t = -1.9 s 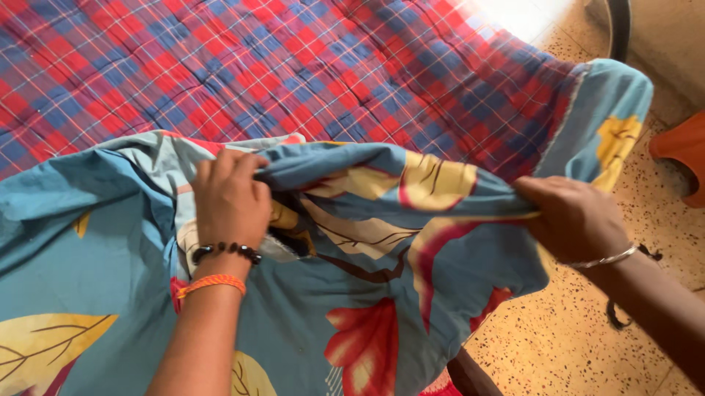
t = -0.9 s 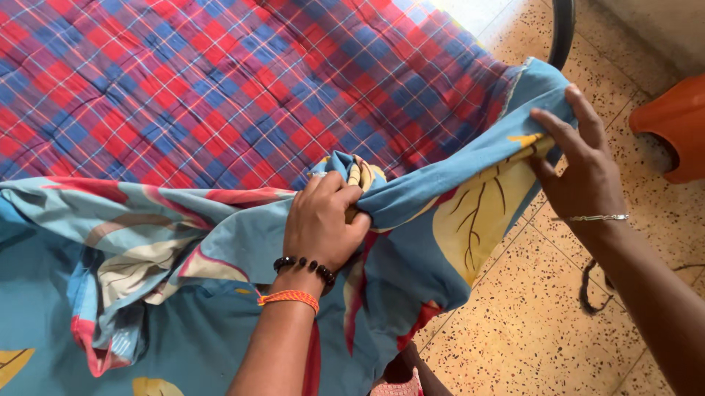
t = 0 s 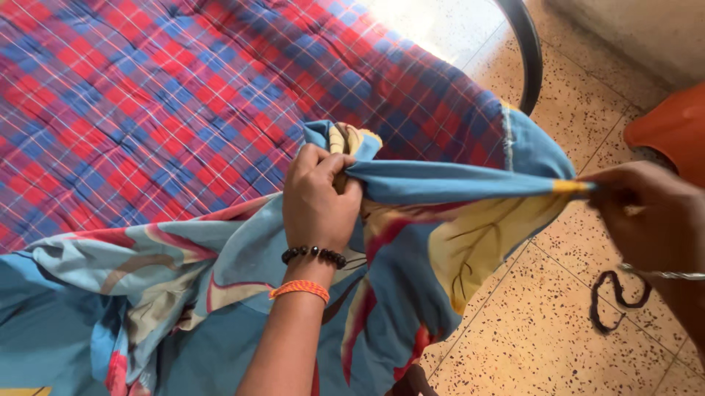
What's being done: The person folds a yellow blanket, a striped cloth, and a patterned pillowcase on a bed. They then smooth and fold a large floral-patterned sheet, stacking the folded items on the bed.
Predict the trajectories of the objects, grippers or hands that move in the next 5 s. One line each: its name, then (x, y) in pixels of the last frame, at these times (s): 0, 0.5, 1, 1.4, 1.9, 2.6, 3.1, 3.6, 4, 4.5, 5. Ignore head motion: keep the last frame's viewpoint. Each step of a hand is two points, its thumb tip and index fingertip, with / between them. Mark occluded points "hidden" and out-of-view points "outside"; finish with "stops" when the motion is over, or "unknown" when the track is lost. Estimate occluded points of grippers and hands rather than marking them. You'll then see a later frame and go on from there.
blue floral-patterned sheet: (275, 275) (278, 278) (265, 290) (238, 304) (207, 317) (223, 310) (227, 305) (227, 304) (215, 325) (187, 352) (196, 341)
left hand: (351, 173)/(350, 157) (355, 185)/(357, 171) (356, 211)/(356, 176) (282, 240)/(271, 224) (199, 294)/(168, 266) (200, 299)/(161, 254) (205, 299)/(172, 259) (192, 292)/(178, 274) (211, 328)/(194, 316) (116, 395)/(79, 372) (131, 353)/(76, 317)
right hand: (585, 184)/(586, 175) (594, 226)/(598, 217) (505, 239)/(500, 188) (335, 272)/(306, 220) (257, 304)/(225, 255) (265, 308)/(256, 261) (267, 308)/(257, 260) (267, 297)/(258, 250) (250, 287)/(243, 256) (149, 359)/(129, 309) (144, 354)/(136, 303)

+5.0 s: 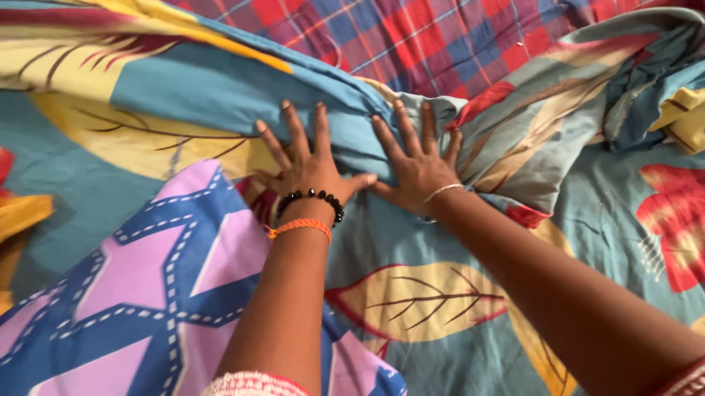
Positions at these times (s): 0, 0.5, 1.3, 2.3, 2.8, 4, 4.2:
blue floral-patterned sheet: (474, 204) (473, 202) (495, 183) (561, 179) (577, 188) (588, 199) (575, 208)
left hand: (371, 181)/(319, 97) (382, 182)/(319, 100) (510, 128)/(506, 73) (564, 138)/(569, 91) (584, 138)/(585, 91) (683, 167)/(699, 89) (662, 171)/(666, 137)
right hand: (366, 189)/(377, 118) (375, 181)/(383, 123) (579, 139)/(617, 91) (627, 149)/(688, 114) (659, 146)/(703, 126) (688, 184)/outside (698, 209)/outside

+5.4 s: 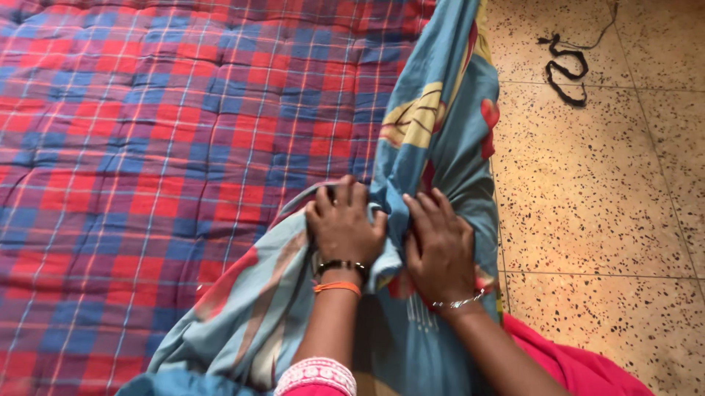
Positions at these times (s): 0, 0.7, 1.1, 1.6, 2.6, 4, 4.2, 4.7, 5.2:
blue floral-patterned sheet: (363, 286) (381, 259) (385, 253) (384, 249) (387, 232) (372, 211) (362, 217) (261, 313) (215, 389)
left hand: (379, 212)/(360, 189) (357, 210)/(346, 189) (355, 210)/(347, 188) (350, 211)/(342, 189) (347, 212)/(341, 189) (329, 204)/(330, 177) (319, 201)/(325, 166) (293, 188)/(224, 171) (224, 352)/(145, 370)
right hand: (411, 236)/(410, 197) (452, 118)/(433, 78) (463, 111)/(444, 87) (531, 130)/(514, 111) (500, 125)/(492, 105) (405, 173)/(357, 150) (400, 177)/(347, 170) (381, 200)/(330, 198) (349, 193)/(296, 197)

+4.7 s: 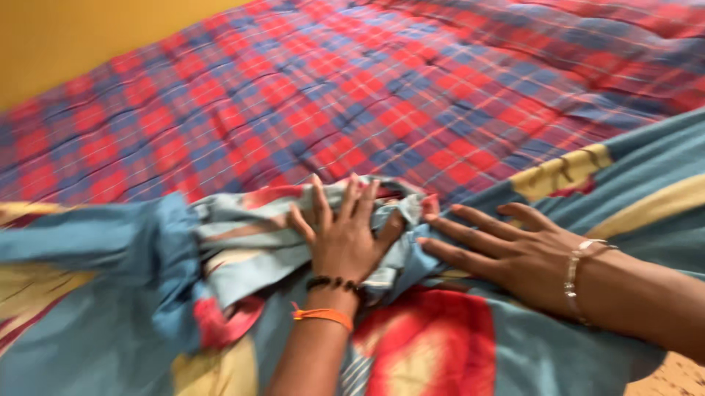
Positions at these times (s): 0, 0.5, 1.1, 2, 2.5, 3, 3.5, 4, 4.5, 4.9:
blue floral-patterned sheet: (319, 280) (276, 307) (273, 299) (235, 312) (208, 340) (237, 314) (251, 305) (256, 289) (268, 299) (288, 310)
left hand: (403, 220)/(373, 183) (295, 291)/(262, 264) (296, 296)/(256, 275) (213, 292)/(210, 280) (188, 301)/(107, 307) (210, 263)/(171, 246) (236, 272)/(234, 242) (214, 252)/(198, 220) (281, 254)/(256, 221) (286, 273)/(260, 234)
right hand: (471, 281)/(418, 243) (462, 262)/(413, 233) (420, 278)/(380, 249) (263, 288)/(249, 224) (242, 369)/(247, 349) (256, 273)/(246, 233) (268, 262)/(261, 225) (254, 257)/(241, 215) (278, 209)/(271, 168) (407, 286)/(393, 205)

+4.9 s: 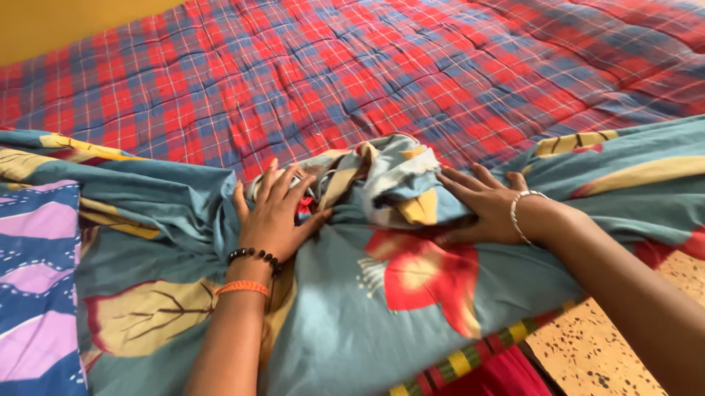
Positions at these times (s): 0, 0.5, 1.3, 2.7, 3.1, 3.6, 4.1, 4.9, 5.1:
blue floral-patterned sheet: (325, 247) (326, 244) (343, 245) (379, 242) (375, 239) (387, 249) (359, 245) stops
left hand: (329, 213)/(309, 175) (489, 248)/(435, 163) (517, 261)/(455, 153) (536, 175)/(508, 143) (495, 154)/(495, 160) (510, 164)/(499, 150) (558, 212)/(549, 156) (529, 179)/(535, 159) (533, 177)/(540, 157)
right hand: (441, 244)/(438, 171) (465, 235)/(451, 207) (689, 175)/(678, 153) outside outside outside (558, 150)/(569, 150) (676, 195)/(687, 188) outside

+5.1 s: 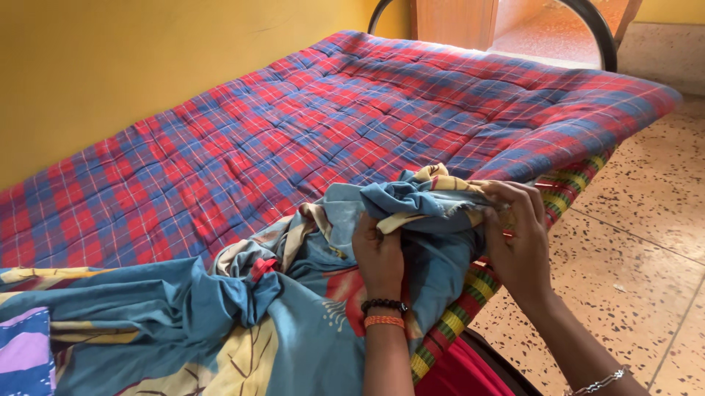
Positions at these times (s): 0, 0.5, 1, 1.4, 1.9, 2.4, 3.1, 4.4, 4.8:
blue floral-patterned sheet: (281, 291) (280, 294) (277, 286) (270, 287) (276, 284) (283, 282) (286, 283) (276, 282) (274, 277)
left hand: (395, 216)/(394, 202) (406, 229)/(403, 220) (424, 234)/(408, 207) (407, 230)/(399, 206) (334, 224)/(337, 217) (372, 212)/(375, 195) (329, 214)/(318, 201) (363, 205)/(352, 191) (341, 203)/(340, 191)
right hand: (489, 210)/(490, 189) (514, 225)/(518, 216) (442, 204)/(444, 193) (371, 200)/(367, 187) (457, 214)/(464, 170) (418, 217)/(419, 206) (419, 228)/(429, 187) (364, 174)/(355, 183) (403, 250)/(412, 209)

